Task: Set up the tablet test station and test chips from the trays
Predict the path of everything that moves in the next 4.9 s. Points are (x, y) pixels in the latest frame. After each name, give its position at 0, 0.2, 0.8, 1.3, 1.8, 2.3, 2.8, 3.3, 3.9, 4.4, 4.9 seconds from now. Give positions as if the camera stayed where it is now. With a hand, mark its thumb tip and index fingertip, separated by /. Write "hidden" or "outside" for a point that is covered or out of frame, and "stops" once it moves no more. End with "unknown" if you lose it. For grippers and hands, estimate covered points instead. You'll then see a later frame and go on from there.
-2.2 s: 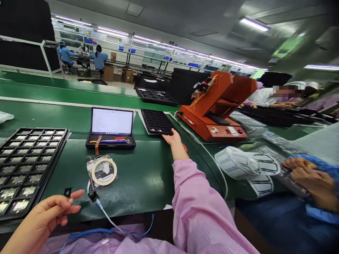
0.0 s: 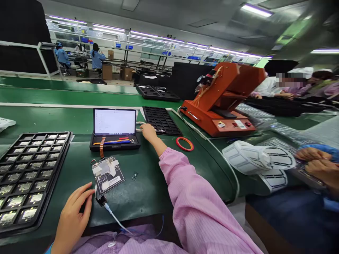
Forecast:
small black chip: (135, 176) (135, 176) (135, 176) (135, 176) (135, 176) (127, 181) stops
left hand: (90, 199)/(95, 192) (90, 196)/(96, 191) (97, 196)/(101, 180) (97, 197)/(101, 188) (103, 192)/(100, 176) (103, 197)/(104, 180) (94, 196)/(98, 181) (44, 212)/(31, 190) (46, 229)/(33, 200) (32, 231)/(27, 206) (42, 218)/(41, 196)
right hand: (143, 130)/(140, 129) (141, 134)/(139, 127) (126, 149)/(121, 145) (124, 155)/(117, 154) (136, 167)/(132, 164) (131, 182)/(129, 181) (123, 215)/(118, 214) (127, 206)/(125, 201) (125, 197)/(125, 192) (125, 197)/(125, 192) (119, 198)/(118, 196)

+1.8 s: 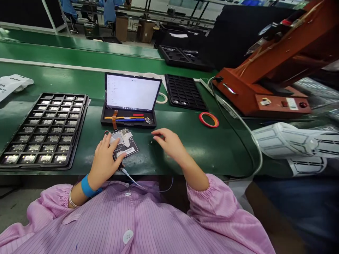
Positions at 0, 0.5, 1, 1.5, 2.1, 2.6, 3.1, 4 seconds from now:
small black chip: (152, 142) (145, 147) (144, 150) stops
left hand: (123, 153)/(120, 140) (122, 156)/(123, 144) (115, 154)/(118, 143) (75, 160)/(62, 143) (78, 172)/(65, 151) (68, 172)/(62, 154) (74, 164)/(70, 148) (7, 149)/(9, 147)
right hand: (155, 136)/(151, 132) (149, 148)/(147, 147) (142, 172)/(138, 170) (145, 166)/(143, 163) (143, 159)/(142, 156) (143, 159)/(142, 155) (139, 159)/(137, 157) (75, 146)/(80, 142)

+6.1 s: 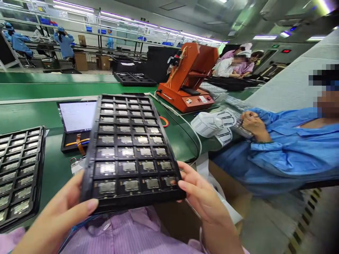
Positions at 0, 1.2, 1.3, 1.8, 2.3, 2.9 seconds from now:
black tray full of chips: (130, 145) (152, 147) (151, 146) (153, 142) stops
red tape roll: (164, 122) (167, 125) (169, 125) (171, 125) (171, 119) (170, 117)
left hand: (106, 197)/(107, 166) (146, 177)/(143, 169) (147, 175)/(144, 167) (152, 171)/(134, 156) (147, 176)/(129, 155) (73, 182)/(63, 170)
right hand: (176, 180)/(169, 162) (171, 130)/(171, 129) (174, 131)/(173, 130) (175, 130)/(172, 130) (170, 128)/(168, 124) (167, 133)/(167, 134)

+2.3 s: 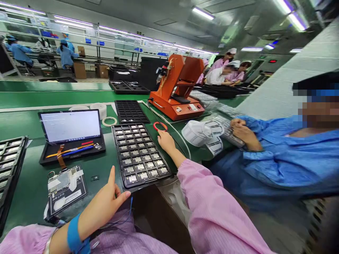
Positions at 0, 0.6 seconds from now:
left hand: (127, 190)/(112, 166) (46, 198)/(38, 184)
right hand: (158, 136)/(157, 132) (155, 142)/(155, 142)

